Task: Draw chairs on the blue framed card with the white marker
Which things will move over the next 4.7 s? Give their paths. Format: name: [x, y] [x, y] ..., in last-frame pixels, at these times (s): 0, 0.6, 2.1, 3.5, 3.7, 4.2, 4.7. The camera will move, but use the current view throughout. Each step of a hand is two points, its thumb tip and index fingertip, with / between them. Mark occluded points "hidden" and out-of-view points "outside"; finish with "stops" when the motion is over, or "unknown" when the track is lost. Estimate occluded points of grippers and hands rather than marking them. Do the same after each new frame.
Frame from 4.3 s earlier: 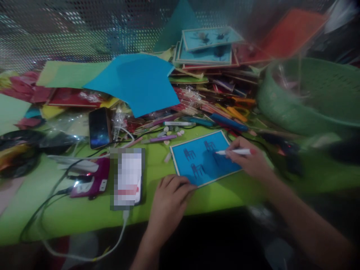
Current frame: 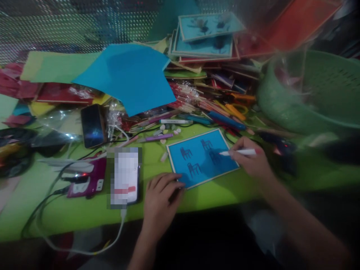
white marker with red end: [239, 152] [239, 154] [234, 156] stops
right hand: [229, 152]/[234, 153] [228, 154]/[232, 156] [223, 155]/[227, 156] stops

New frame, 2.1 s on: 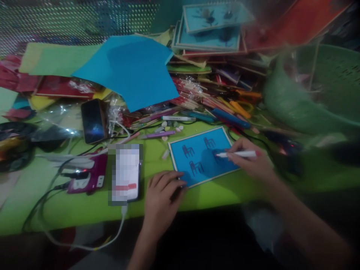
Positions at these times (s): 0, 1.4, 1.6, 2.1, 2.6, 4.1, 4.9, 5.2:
white marker with red end: [238, 154] [236, 154] [236, 154] [237, 153] [236, 153] [257, 148] [244, 143] [245, 148]
left hand: [182, 183]/[185, 185] [183, 184]/[186, 185] [182, 184]/[185, 185] [182, 184]/[185, 185] [183, 184]/[186, 185] [183, 181]/[185, 181] [184, 183]/[188, 177] [183, 182]/[188, 178]
right hand: [227, 154]/[231, 155] [226, 153]/[230, 154] [226, 153]/[229, 155] [227, 152]/[231, 153] [226, 153]/[230, 153] [249, 145]/[250, 144] [248, 144]/[243, 139] [237, 147]/[239, 144]

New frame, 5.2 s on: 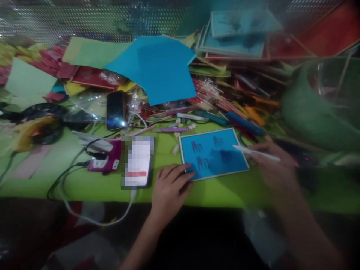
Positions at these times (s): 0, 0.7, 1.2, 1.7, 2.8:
white marker with red end: [256, 154] [251, 145] [256, 154] [262, 160] [256, 169]
small pale marker cap: [175, 149] [175, 149] [184, 151] [195, 154] [238, 161]
left hand: [189, 178]/[195, 174] [189, 177]/[196, 173] [175, 149]/[176, 150] [209, 152]/[207, 151] [243, 155]/[244, 160]
right hand: [248, 152]/[251, 149] [249, 145]/[247, 140] [255, 155]/[251, 149] [264, 155]/[261, 154] [270, 173]/[264, 174]

